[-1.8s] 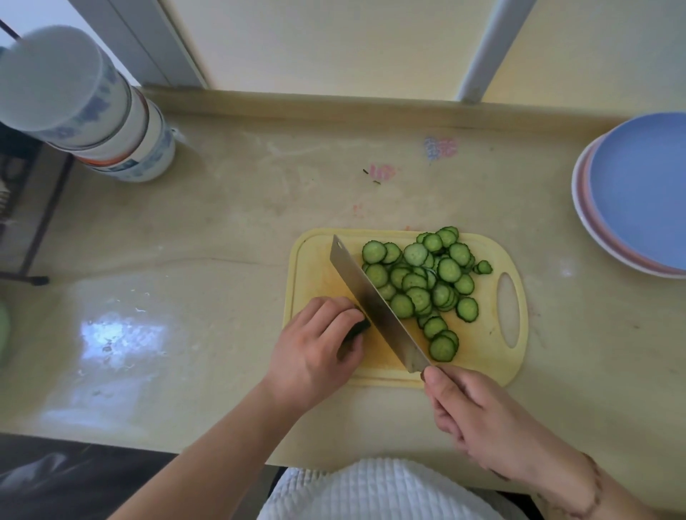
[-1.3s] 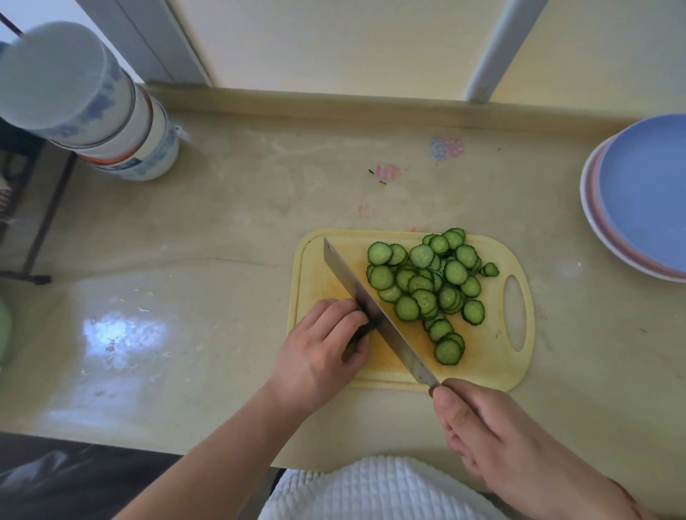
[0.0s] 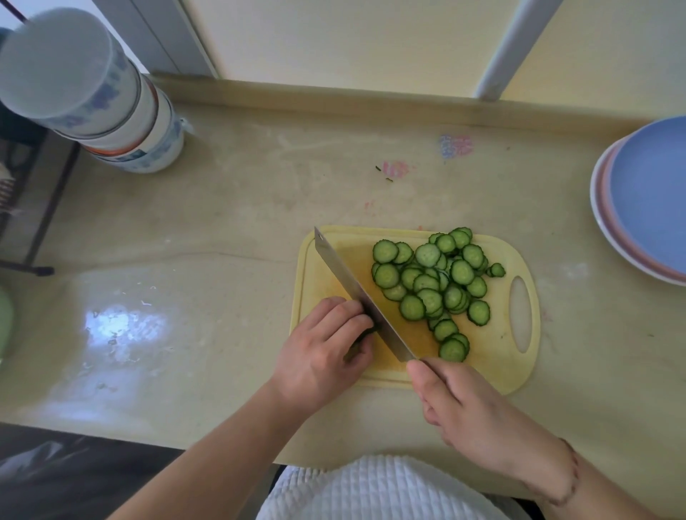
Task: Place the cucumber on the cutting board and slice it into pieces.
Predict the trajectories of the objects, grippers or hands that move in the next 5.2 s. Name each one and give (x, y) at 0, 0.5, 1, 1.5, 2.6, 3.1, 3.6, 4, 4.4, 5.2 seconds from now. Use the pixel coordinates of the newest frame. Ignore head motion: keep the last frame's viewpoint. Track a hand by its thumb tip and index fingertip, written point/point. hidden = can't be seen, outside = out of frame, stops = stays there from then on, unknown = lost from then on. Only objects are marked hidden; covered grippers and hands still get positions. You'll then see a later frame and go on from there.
cleaver with wooden handle: (370, 305) (373, 304) (372, 307) (381, 297) (373, 302) (364, 306) (370, 297) (360, 303) (374, 296) (394, 294)
left hand: (363, 326)/(364, 320) (361, 324)/(361, 315) (361, 322)/(360, 316) (360, 321)/(359, 316) (359, 322)/(356, 318) (358, 322)/(357, 319) (357, 323)/(354, 320) (356, 321)/(354, 320) (354, 321)/(353, 322) (426, 318)/(437, 291)
right hand: (410, 362)/(431, 403) (419, 367)/(442, 411) (416, 371)/(437, 416) (419, 352)/(439, 394) (417, 367)/(439, 409) (406, 371)/(426, 415) (411, 354)/(429, 397) (403, 367)/(421, 410) (413, 348)/(433, 385) (423, 359)/(449, 343)

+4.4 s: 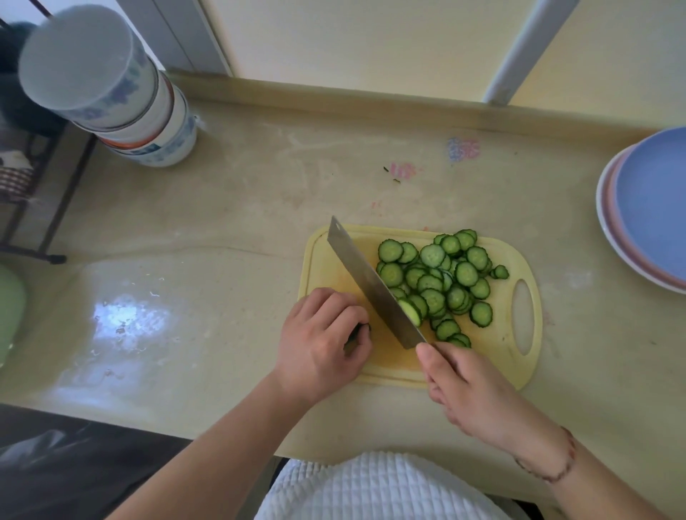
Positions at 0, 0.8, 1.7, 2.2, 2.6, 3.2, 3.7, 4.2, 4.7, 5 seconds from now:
cleaver with wooden handle: (378, 294) (398, 292) (544, 373) (379, 309) (388, 315) (394, 326) (396, 334) (380, 310) (385, 315) (383, 319)
dark green cucumber: (347, 339) hidden (334, 336) (315, 346) (354, 337) stops
left hand: (358, 318)/(357, 318) (429, 317)/(441, 291) (355, 267)/(351, 262) (325, 349)/(327, 321) (367, 334)/(369, 315) (368, 331)/(372, 320) (367, 331)/(371, 317) (370, 331)/(370, 317) (366, 328)/(366, 315) (365, 327)/(364, 317)
right hand: (416, 345)/(434, 383) (425, 356)/(451, 342) (589, 437)/(576, 447) (430, 351)/(439, 386) (428, 375)/(445, 419) (440, 396)/(460, 437) (446, 408)/(469, 443) (424, 363)/(445, 407) (436, 388)/(462, 425) (433, 390)/(457, 432)

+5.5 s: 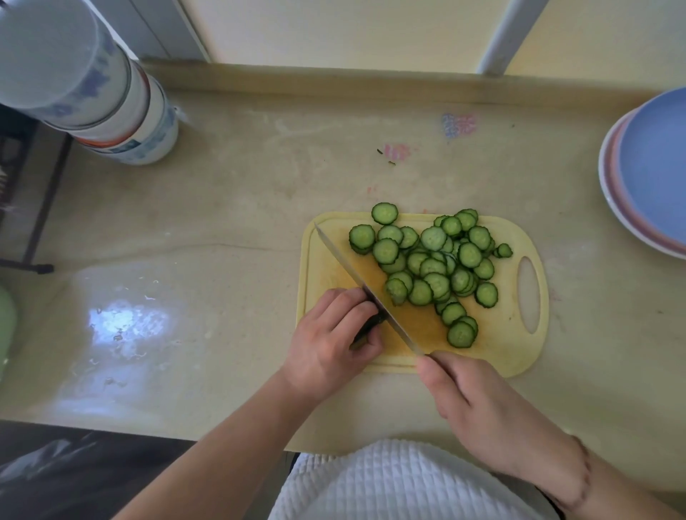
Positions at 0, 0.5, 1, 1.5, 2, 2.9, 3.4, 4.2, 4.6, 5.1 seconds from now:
cleaver with wooden handle: (374, 299) (381, 295) (368, 288) (380, 294) (376, 296) (376, 293) (378, 286) (357, 283) (367, 284) (362, 285)
right hand: (420, 358)/(443, 400) (435, 363)/(460, 407) (410, 343)/(432, 384) (433, 359)/(459, 404) (428, 356)/(454, 399) (429, 354)/(458, 396) (424, 337)/(448, 379) (400, 335)/(423, 374) (419, 336)/(442, 376) (411, 341)/(436, 381)

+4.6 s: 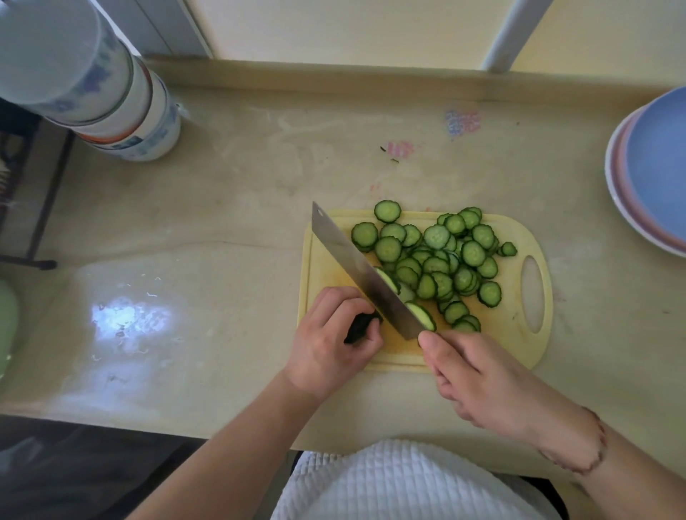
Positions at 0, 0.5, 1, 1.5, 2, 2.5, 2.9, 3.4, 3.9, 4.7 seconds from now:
cleaver with wooden handle: (370, 283) (364, 283) (381, 275) (403, 250) (444, 283) (567, 340) (413, 293) (392, 297) (395, 306) (373, 290)
left hand: (372, 312)/(368, 306) (370, 312)/(367, 305) (366, 310)/(364, 309) (470, 338)/(489, 293) (447, 296)/(454, 268) (398, 258)/(406, 227) (376, 328)/(368, 315) (371, 315)/(368, 305) (370, 313)/(367, 300) (373, 311)/(367, 299)
right hand: (422, 335)/(445, 376) (413, 341)/(439, 381) (427, 321)/(448, 358) (466, 339)/(473, 336) (497, 352)/(521, 358) (664, 452)/(671, 428) (473, 366)/(489, 399) (443, 342)/(466, 381) (457, 368)/(480, 409) (418, 340)/(443, 380)

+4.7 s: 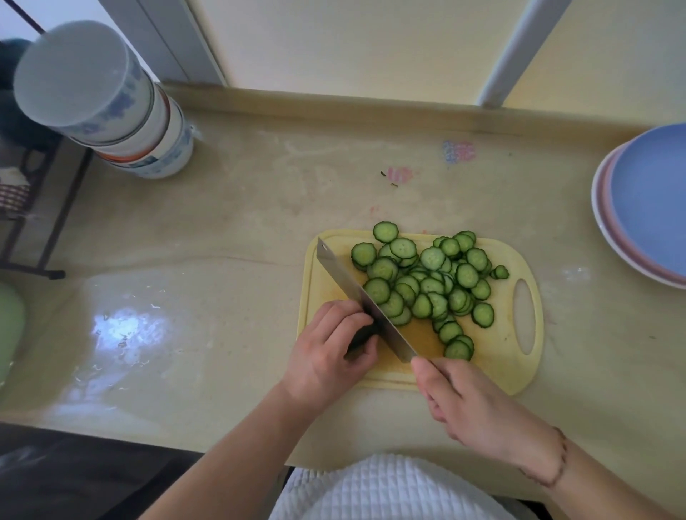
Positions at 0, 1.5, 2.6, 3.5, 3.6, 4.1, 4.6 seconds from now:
cleaver with wooden handle: (371, 308) (372, 305) (375, 298) (361, 297) (365, 299) (352, 303) (361, 295)
left hand: (370, 328)/(365, 316) (366, 326)/(365, 319) (359, 325)/(358, 318) (355, 324)/(356, 318) stops
right hand: (413, 358)/(436, 397) (416, 359)/(442, 402) (416, 346)/(437, 389) (398, 344)/(423, 385) (404, 349)/(427, 391) (394, 363)/(420, 405) (399, 344)/(420, 387)

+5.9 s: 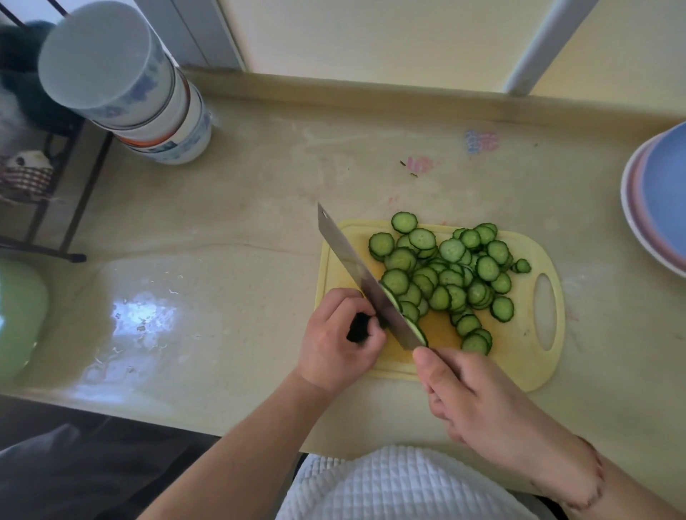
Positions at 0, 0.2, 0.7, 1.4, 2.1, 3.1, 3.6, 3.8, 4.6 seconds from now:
cleaver with wooden handle: (372, 288) (372, 290) (371, 280) (438, 277) (470, 285) (611, 358) (588, 326) (431, 320) (385, 317)
dark green cucumber: (356, 331) (356, 330) (356, 332) (365, 339) (385, 345) (385, 345) (385, 345) (380, 354) (366, 343)
left hand: (370, 313)/(367, 311) (370, 312)/(367, 312) (370, 313)/(368, 312) (373, 322)/(369, 302) (547, 367)/(555, 302) (495, 299)/(502, 274) (396, 295)/(384, 278) (391, 341)/(384, 315) (377, 327)/(369, 322)
right hand: (418, 350)/(433, 398) (415, 351)/(437, 397) (410, 327)/(424, 363) (480, 350)/(504, 372) (531, 355)/(532, 333) outside (669, 442)/(657, 463) (492, 398)/(499, 420) (441, 383)/(463, 424)

